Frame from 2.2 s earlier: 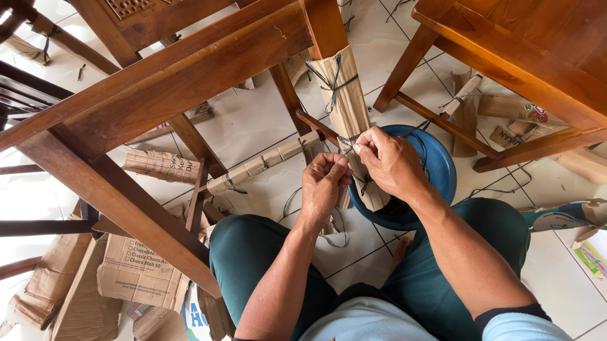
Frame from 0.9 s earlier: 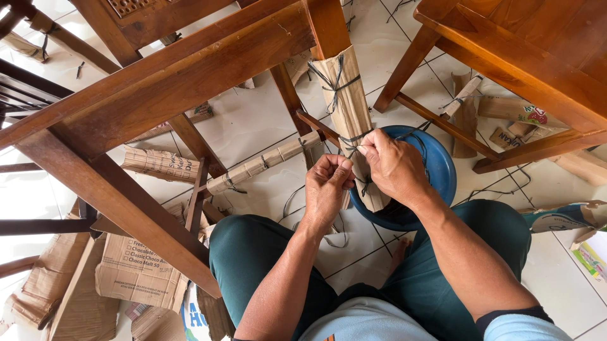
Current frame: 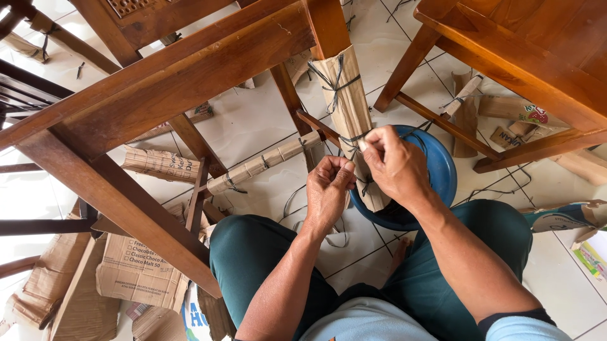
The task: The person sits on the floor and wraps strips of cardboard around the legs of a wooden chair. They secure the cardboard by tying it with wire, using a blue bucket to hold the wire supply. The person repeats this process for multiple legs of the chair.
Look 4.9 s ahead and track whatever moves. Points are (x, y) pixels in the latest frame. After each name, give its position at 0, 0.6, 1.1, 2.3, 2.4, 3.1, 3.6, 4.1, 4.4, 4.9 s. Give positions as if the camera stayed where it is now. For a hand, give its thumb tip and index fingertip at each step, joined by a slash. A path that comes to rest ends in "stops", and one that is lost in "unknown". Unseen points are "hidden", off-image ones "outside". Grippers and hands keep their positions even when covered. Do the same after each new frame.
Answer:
dark tie wire: (359, 176) (363, 176) (366, 170) (372, 178) stops
dark tie wire: hidden hidden hidden hidden hidden (399, 166) (420, 144) (445, 150) (355, 188) (326, 181)
left hand: (351, 162)/(352, 169) (356, 170)/(359, 175) (361, 172)/(364, 175) (204, 211)/(166, 214) (200, 218)/(156, 222) (183, 231)/(141, 247) (187, 230)/(141, 246) (185, 245)/(155, 242) (178, 248)/(165, 258) (169, 261)/(182, 255)
right hand: (366, 149)/(372, 150) (358, 150)/(354, 154) (364, 150)/(361, 161) (420, 174)/(417, 173) (419, 174)/(415, 173) (397, 182)/(397, 183) (438, 157)/(427, 145) (455, 123)/(453, 100) (351, 182)/(335, 155) (333, 205)/(323, 204)

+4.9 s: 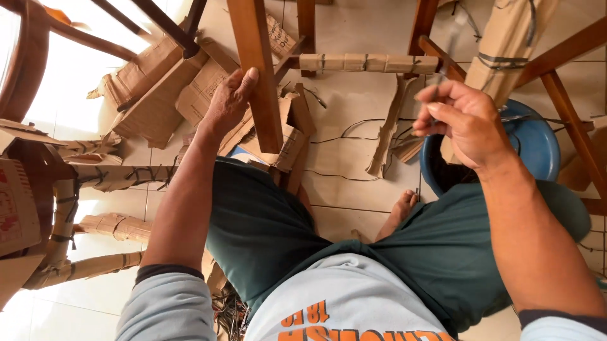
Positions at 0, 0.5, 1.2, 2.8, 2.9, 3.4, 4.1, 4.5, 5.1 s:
dark tie wire: (442, 76) (411, 99) (415, 120) (316, 125) (310, 101) (294, 91) (293, 108) (292, 114) (291, 127)
folded cardboard strip with purple print: (411, 144) (411, 144) (433, 124) (317, 93) (320, 67) (266, 57) (280, 67) (278, 73) (274, 73)
left hand: (255, 72)/(260, 86) (252, 122)/(251, 119) (245, 76)/(250, 77) unknown
right hand: (431, 106)/(421, 100) (396, 130)/(388, 123) (409, 145)/(409, 129) (299, 162)/(311, 141) (298, 157)/(307, 135) (288, 117)/(290, 108) (288, 127)/(291, 121) (287, 131)/(289, 125) (265, 137)/(274, 107)

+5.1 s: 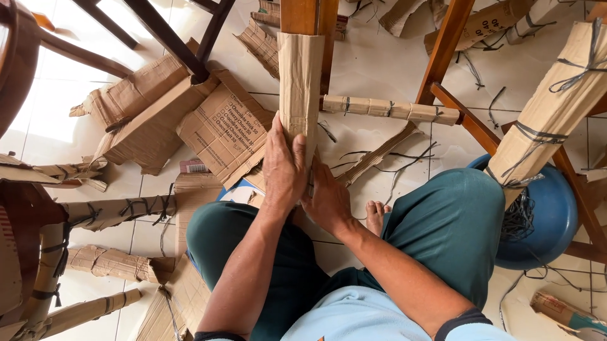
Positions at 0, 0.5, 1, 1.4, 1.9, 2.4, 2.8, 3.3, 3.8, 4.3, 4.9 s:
dark tie wire: (321, 173) (320, 186) (322, 206) (337, 146) (303, 37) (284, 37) (288, 37) (273, 29) (282, 51) (388, 76) (343, 88)
folded cardboard strip with purple print: (300, 114) (303, 125) (339, 148) (327, 173) (312, 202) stops
folded cardboard strip with maroon Ichi Ocha label: (271, 15) (271, 15) (271, 15) (271, 15) (271, 15) (271, 15) (277, 11) (253, 30) (230, 54) (177, 54) (305, 92)
left hand: (302, 134)/(278, 112) (313, 135)/(279, 110) (320, 148)/(283, 113) (313, 148)/(280, 115) (317, 145)/(281, 110) (301, 111)/(290, 108) (342, 142)/(335, 145) (296, 120)/(289, 109) (253, 107)/(220, 102) (242, 143)/(237, 125) (295, 149)/(279, 143)
right hand: (299, 187)/(309, 155) (314, 186)/(321, 187) (321, 219)/(332, 211) (332, 153)/(333, 161) (311, 46)/(308, 50) (299, 39)/(303, 35) (305, 37)/(312, 22) (285, 30)/(281, 42) (291, 81)/(289, 86) (386, 86)/(369, 97) (315, 147)/(327, 138)

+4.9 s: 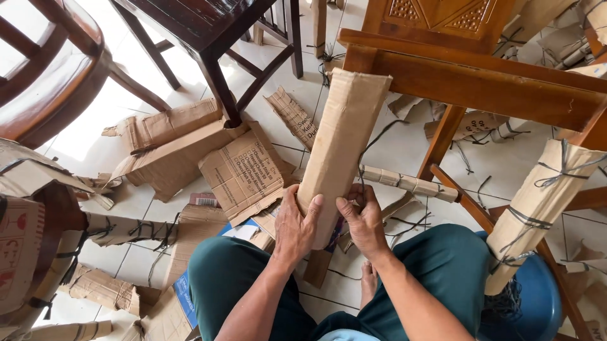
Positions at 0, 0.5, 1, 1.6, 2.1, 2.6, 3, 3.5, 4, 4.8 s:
dark tie wire: (366, 153) (345, 197) (352, 182) (329, 135) (308, 94) (367, 105) (359, 109) (343, 97) (342, 94) (358, 105)
left hand: (322, 195)/(305, 188) (333, 186)/(315, 170) (337, 175)/(321, 160) (327, 90)/(347, 111) (322, 94)/(327, 96) (361, 112)/(366, 102) (360, 107)/(364, 104) (341, 95)/(344, 103) (340, 107)/(326, 79) (350, 118)/(351, 107)
right hand: (337, 197)/(347, 191) (335, 192)/(335, 193) (353, 177)/(343, 181) (364, 116)/(357, 126) (373, 115)/(366, 125) (360, 116)/(359, 120) (369, 104)/(362, 95) (363, 118)/(359, 113) (349, 111)/(345, 104) (357, 110)/(353, 111)

